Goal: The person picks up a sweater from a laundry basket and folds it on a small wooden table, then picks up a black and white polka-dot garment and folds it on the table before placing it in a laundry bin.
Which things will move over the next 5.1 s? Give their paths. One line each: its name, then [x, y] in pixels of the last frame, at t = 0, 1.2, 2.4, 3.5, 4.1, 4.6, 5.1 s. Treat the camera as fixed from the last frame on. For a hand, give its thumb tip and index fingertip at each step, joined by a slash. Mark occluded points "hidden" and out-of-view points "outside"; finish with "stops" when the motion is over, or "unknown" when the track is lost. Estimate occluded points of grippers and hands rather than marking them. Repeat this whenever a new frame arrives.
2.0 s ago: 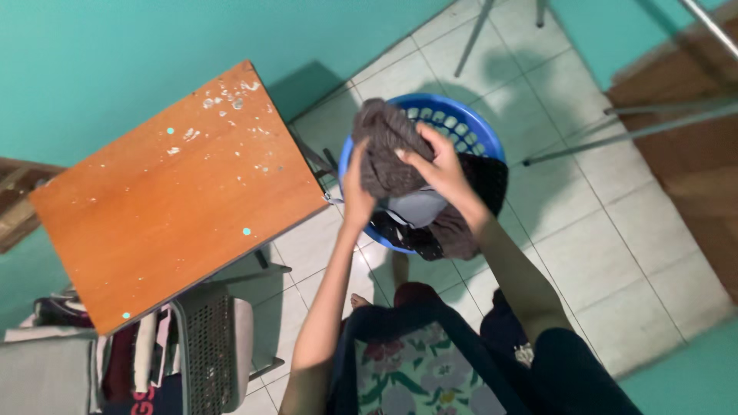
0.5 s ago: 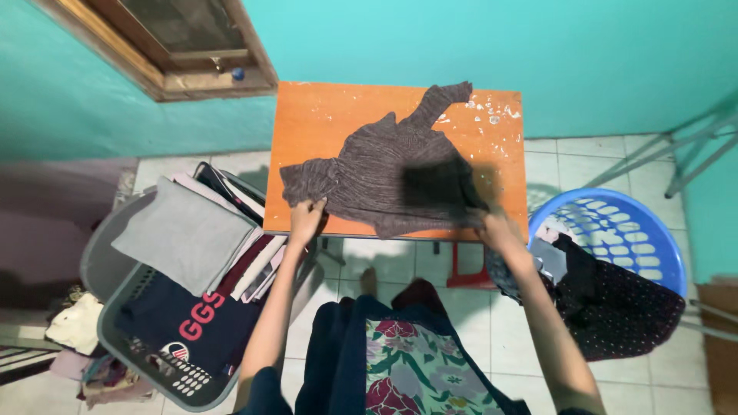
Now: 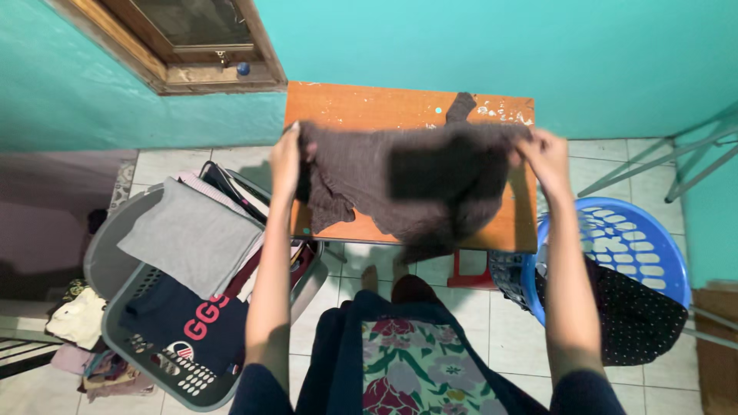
dark grey-brown knit sweater: [406, 175] [406, 178] [424, 167] [422, 174] [410, 155] [405, 171] [467, 103]
left hand: [293, 131]/[304, 133] [389, 186]/[395, 179] [413, 114]/[409, 113] [430, 160]/[425, 154] [301, 99]/[303, 98] [389, 164]/[385, 146] [367, 47]/[380, 52]
right hand: [516, 140]/[516, 148] [447, 182]/[447, 174] [424, 189]/[429, 176] [449, 184]/[455, 175] [562, 138]/[562, 137] [455, 160]/[456, 143] outside

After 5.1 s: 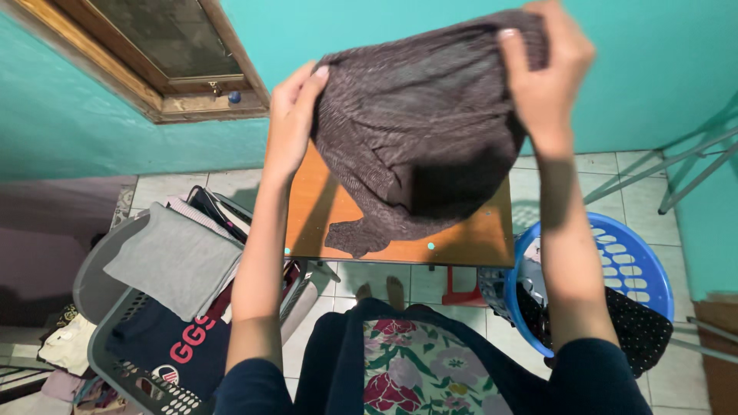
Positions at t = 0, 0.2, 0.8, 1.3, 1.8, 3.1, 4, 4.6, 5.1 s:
dark grey-brown knit sweater: [415, 127] [392, 176] [402, 201] [404, 178] [392, 178] [380, 169] [383, 171] [418, 149] [381, 166]
left hand: [318, 81]/[333, 84] [328, 140]/[321, 154] [384, 190]/[366, 180] [384, 140]/[385, 132] [359, 142]/[354, 126] [386, 180]/[370, 181] [390, 171]/[393, 166] [288, 160]/[283, 155] [424, 180]/[412, 173]
right hand: [510, 31]/[522, 23] [428, 90]/[437, 75] [409, 220]/[413, 210] [394, 188]/[393, 187] [415, 166]/[418, 161] [449, 169]/[440, 166] [409, 195]/[431, 169] [592, 113]/[587, 138] [431, 167]/[432, 169]

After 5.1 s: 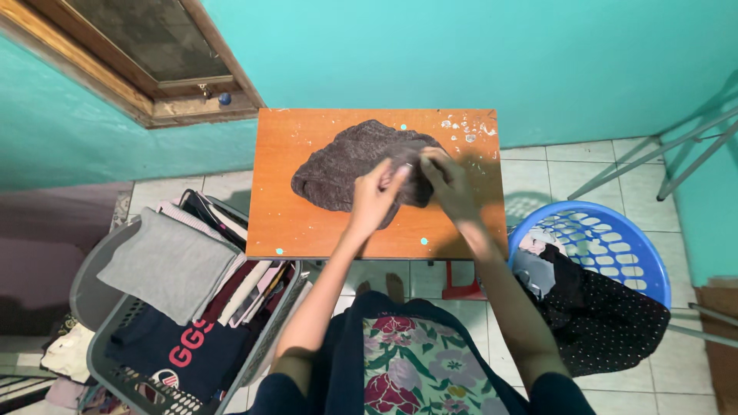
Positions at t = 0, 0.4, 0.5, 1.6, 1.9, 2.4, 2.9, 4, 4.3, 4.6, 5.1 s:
dark grey-brown knit sweater: [367, 164] [369, 163] [372, 162] [372, 165] [373, 161] [371, 167] [374, 171] [433, 169] [375, 186] [376, 184] [366, 150]
left hand: [410, 176]/[399, 170] [388, 176]/[390, 181] [383, 178]/[388, 182] [408, 189]/[380, 173] [404, 199]/[395, 199] [386, 180]/[391, 176] [370, 182]/[385, 181] [306, 192]/[297, 176] [287, 195]/[279, 168] [293, 181]/[294, 167] [253, 179]/[273, 171]
right hand: [417, 163]/[419, 165] [447, 161]/[447, 160] [460, 163]/[455, 162] [434, 179]/[434, 175] [445, 171]/[445, 166] [436, 191]/[435, 179] [430, 180]/[423, 176] [710, 168]/[714, 163] [473, 177]/[475, 164] [357, 230]/[357, 206] [475, 74]/[482, 55]

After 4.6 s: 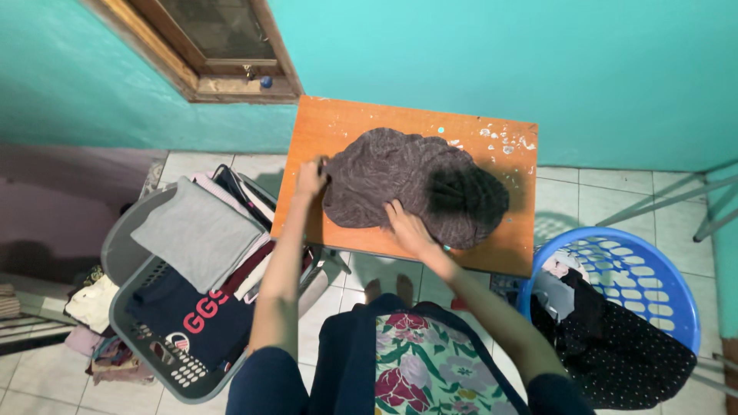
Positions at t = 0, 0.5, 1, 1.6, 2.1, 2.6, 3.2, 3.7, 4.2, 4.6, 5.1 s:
dark grey-brown knit sweater: [406, 184] [409, 148] [397, 181] [434, 155] [430, 175] [421, 172] [437, 147] [418, 176] [420, 184] [406, 198] outside
left hand: [325, 170]/[327, 157] [295, 161]/[315, 156] [381, 116]/[387, 107] [374, 129]/[390, 120] [393, 139]/[406, 128] [370, 131]/[381, 120] [356, 143]/[340, 129] [404, 186]/[396, 195] [379, 191]/[382, 183] [346, 223]/[357, 214] outside
right hand: [382, 228]/[385, 203] [531, 87]/[541, 69] [407, 175]/[419, 161] [488, 86]/[483, 80] [416, 183]/[410, 179] [443, 206]/[455, 203] [512, 139]/[524, 127] [443, 189]/[451, 188] [491, 177]/[485, 174] [441, 190]/[437, 187] outside

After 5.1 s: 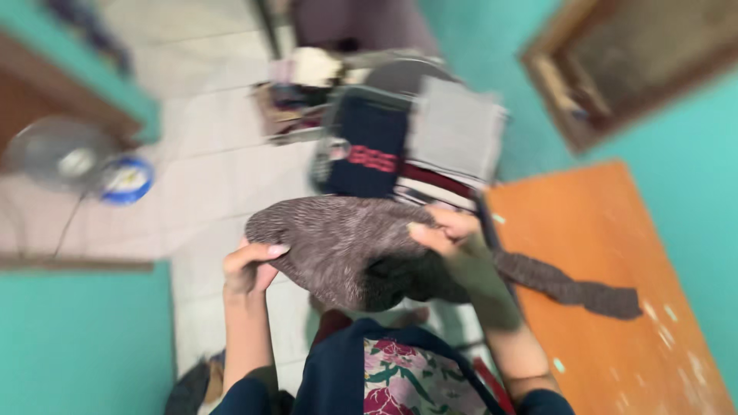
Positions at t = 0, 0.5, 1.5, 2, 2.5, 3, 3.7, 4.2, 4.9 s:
dark grey-brown knit sweater: [357, 248] [142, 212] outside outside outside outside outside outside outside
left hand: [273, 252]/[294, 213] [90, 230]/[82, 220] outside outside outside outside outside outside outside
right hand: [410, 223]/[407, 211] [143, 152]/[141, 146] outside outside outside outside outside outside outside

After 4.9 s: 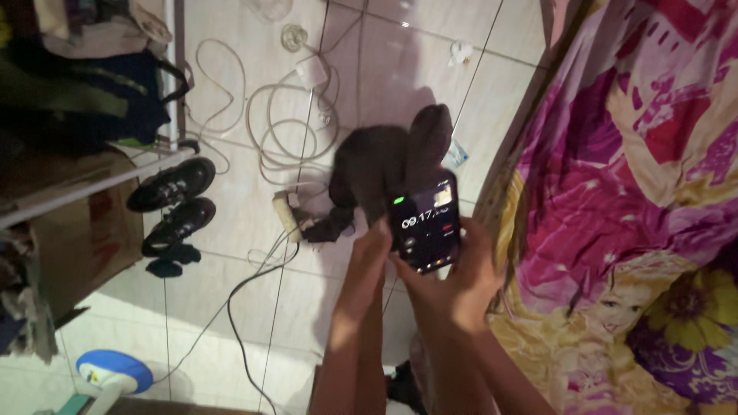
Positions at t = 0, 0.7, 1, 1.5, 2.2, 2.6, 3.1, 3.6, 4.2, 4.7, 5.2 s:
dark grey-brown knit sweater: [375, 167] [365, 187] [367, 188] [362, 191] [318, 212] [286, 218] [314, 367] outside outside outside outside
black smartphone: [424, 222] [416, 254] [416, 259] [412, 264] [423, 135] [410, 131] [412, 144] [412, 144] hidden hidden hidden
left hand: [378, 227]/[398, 216] [379, 244]/[399, 239] [378, 250]/[401, 239] [378, 256]/[395, 244] [261, 289]/[252, 286] [255, 294]/[241, 295] outside outside outside outside outside
right hand: [396, 257]/[458, 218] [389, 286]/[452, 245] [390, 290]/[454, 247] [388, 292]/[453, 251] [412, 162]/[441, 139] [406, 151]/[429, 130] outside/[373, 409] unknown

